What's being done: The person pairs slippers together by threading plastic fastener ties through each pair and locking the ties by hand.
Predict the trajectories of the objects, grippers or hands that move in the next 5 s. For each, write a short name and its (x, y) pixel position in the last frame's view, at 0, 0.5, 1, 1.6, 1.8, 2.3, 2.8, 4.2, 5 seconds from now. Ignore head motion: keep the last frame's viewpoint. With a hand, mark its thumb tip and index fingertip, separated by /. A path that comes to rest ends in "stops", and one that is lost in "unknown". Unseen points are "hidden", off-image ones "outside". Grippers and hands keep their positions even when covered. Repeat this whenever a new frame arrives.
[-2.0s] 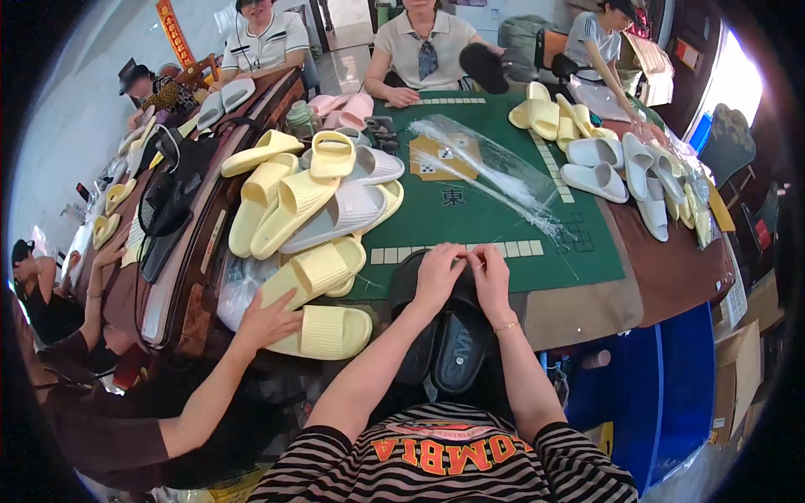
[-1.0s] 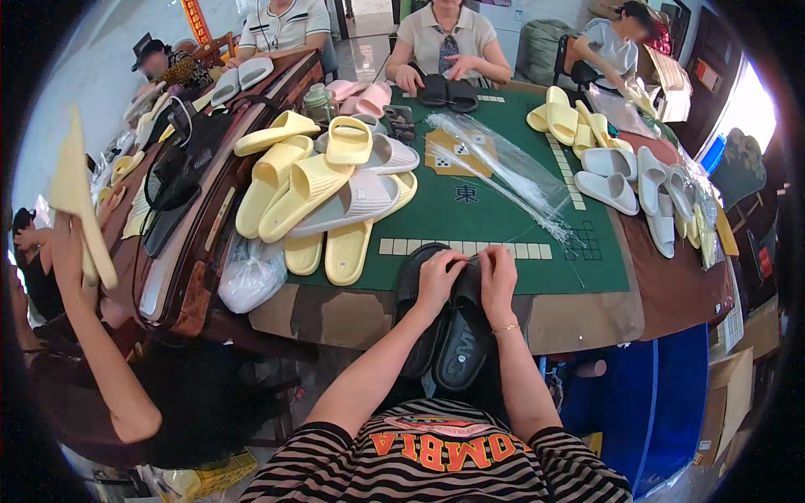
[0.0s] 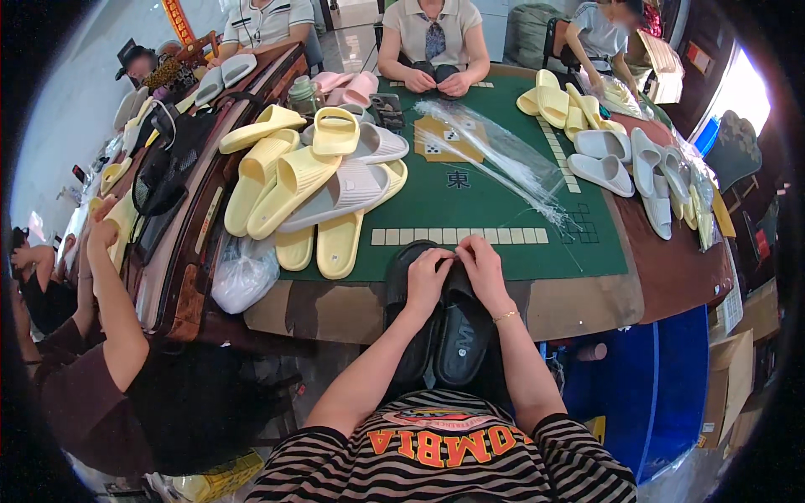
black slipper: (407, 313) (401, 328) stops
thin clear plastic fastener tie: (455, 255) (451, 270) (446, 273) (455, 268) (451, 271) (459, 269) (472, 264) (459, 268) (452, 270)
left hand: (451, 260)/(450, 254) (442, 277)/(442, 272) (442, 277)/(442, 270) (442, 276)/(442, 269) (441, 277)/(442, 270) (443, 278)/(444, 272) (443, 276)/(444, 272) (439, 276)/(440, 273) (434, 277)/(433, 272)
right hand: (460, 249)/(464, 248) (457, 264)/(462, 263) (451, 269)/(457, 267) (464, 262)/(468, 259) (456, 266)/(460, 264) (470, 262)/(475, 262) (495, 255)/(495, 257) (471, 262)/(477, 261) (466, 267)/(472, 265)

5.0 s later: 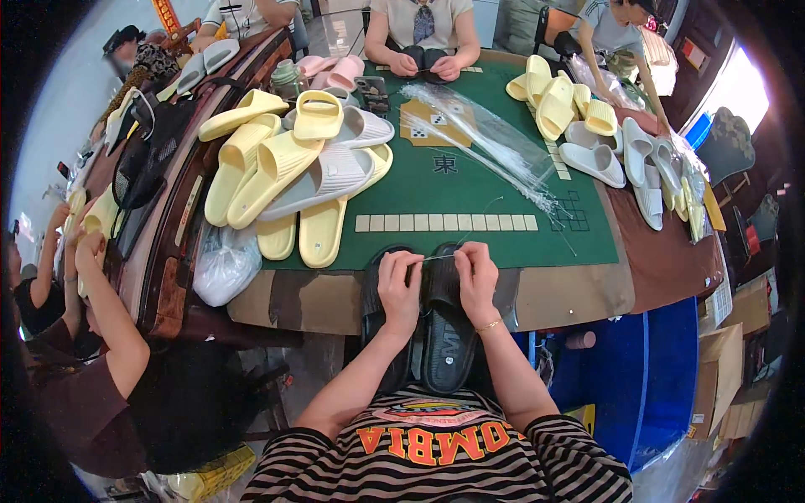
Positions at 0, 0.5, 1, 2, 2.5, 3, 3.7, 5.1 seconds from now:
right hand: (454, 254)/(460, 252) (441, 256)/(447, 252) (441, 255)/(446, 252) (443, 256)/(448, 252) (439, 257)/(446, 255) (455, 250)/(461, 250) (435, 257)/(443, 256) (457, 249)/(461, 250)

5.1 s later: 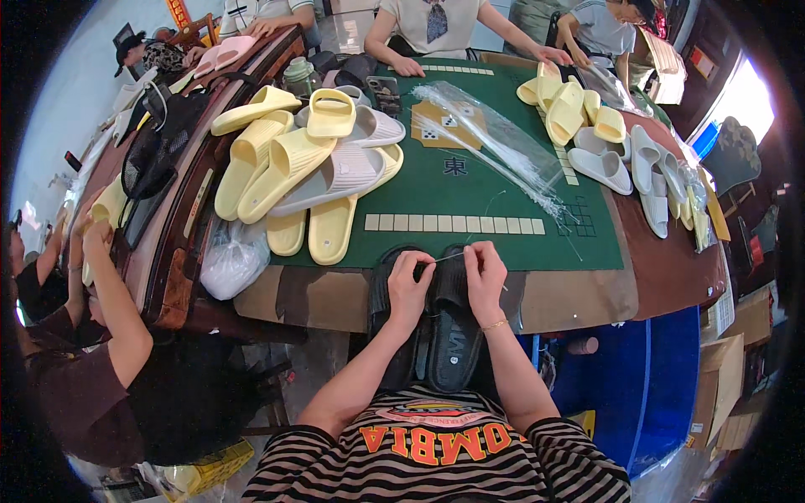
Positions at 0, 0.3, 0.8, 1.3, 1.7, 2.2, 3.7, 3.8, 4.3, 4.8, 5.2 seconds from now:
black slipper with white size sticker: (453, 322) (455, 322) (455, 322) (455, 323) (456, 322) (455, 323) (455, 323) (450, 321) (433, 337) (442, 332) (450, 327)
black slipper: (392, 318) (393, 318) (392, 316) (392, 317) (393, 316) (392, 317) (395, 317) (391, 317) (390, 342) (398, 333) (402, 328)
thin clear plastic fastener tie: (449, 257) (448, 258) (451, 255) (439, 259) (434, 260) (439, 259) (437, 261) (441, 254) (420, 259) (418, 255) (432, 263)
right hand: (464, 251)/(469, 252) (459, 252)/(464, 253) (467, 249)/(471, 251) (443, 259)/(450, 258) (440, 263)/(445, 261) (446, 257)/(451, 257) (446, 256)/(451, 256) (459, 247)/(463, 249) (432, 253)/(437, 253) (423, 260)/(431, 260) (436, 257)/(442, 257)

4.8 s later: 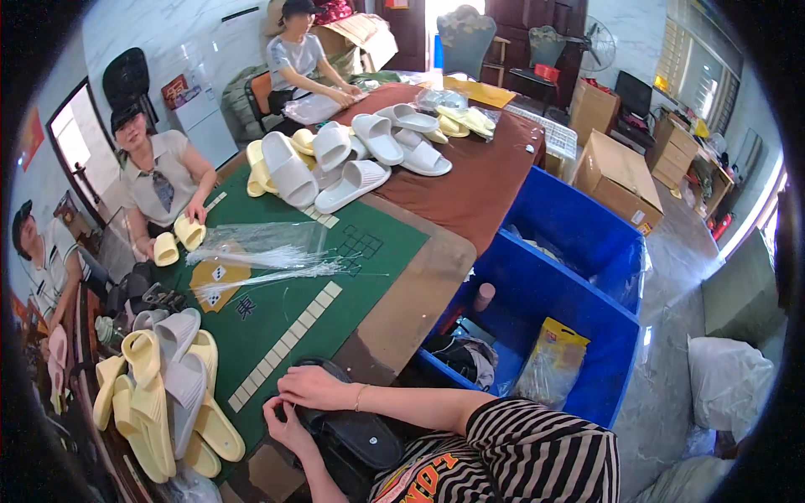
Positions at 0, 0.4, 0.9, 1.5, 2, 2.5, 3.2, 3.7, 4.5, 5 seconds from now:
black slipper with white size sticker: (353, 425) (354, 417) (359, 426) (358, 422) (355, 422) (356, 425) (355, 423) (350, 428) (318, 390) (305, 382)
black slipper: (328, 455) (327, 450) (330, 454) (326, 452) (324, 454) (328, 455) (329, 455) (324, 457) (283, 412) (272, 411)
thin clear plastic fastener tie: (280, 396) (295, 391) (291, 391) (296, 392) (294, 393) (291, 397) (293, 390) (283, 392) (336, 395) (372, 395)
left hand: (286, 400)/(282, 401) (293, 395)/(289, 396) (291, 397)/(287, 397) (291, 398)/(286, 398) (291, 397)/(287, 397) (293, 400)/(287, 400) (290, 398)/(285, 397) (281, 402)/(278, 401) (290, 396)/(264, 381) (290, 434)/(268, 422)
right hand: (284, 398)/(290, 392) (290, 387)/(294, 382) (291, 383)/(297, 378) (291, 386)/(295, 380) (291, 387)/(295, 383) (290, 392)/(294, 387) (291, 386)/(294, 381) (283, 389)/(287, 383) (306, 329)/(309, 324) (364, 334)/(342, 323)

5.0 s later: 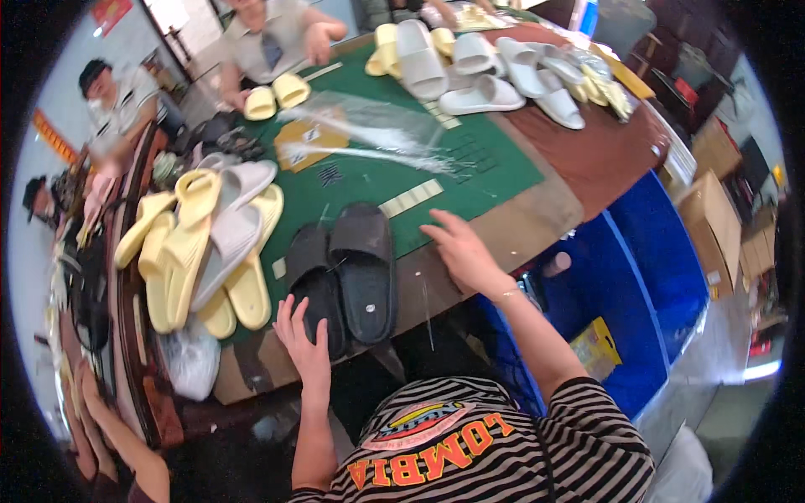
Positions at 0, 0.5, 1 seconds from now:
left hand: (322, 321)/(306, 302) (293, 346)/(287, 332) (318, 326)/(315, 313)
right hand: (445, 246)/(428, 226) (563, 324)/(538, 316) (614, 373)/(587, 366)

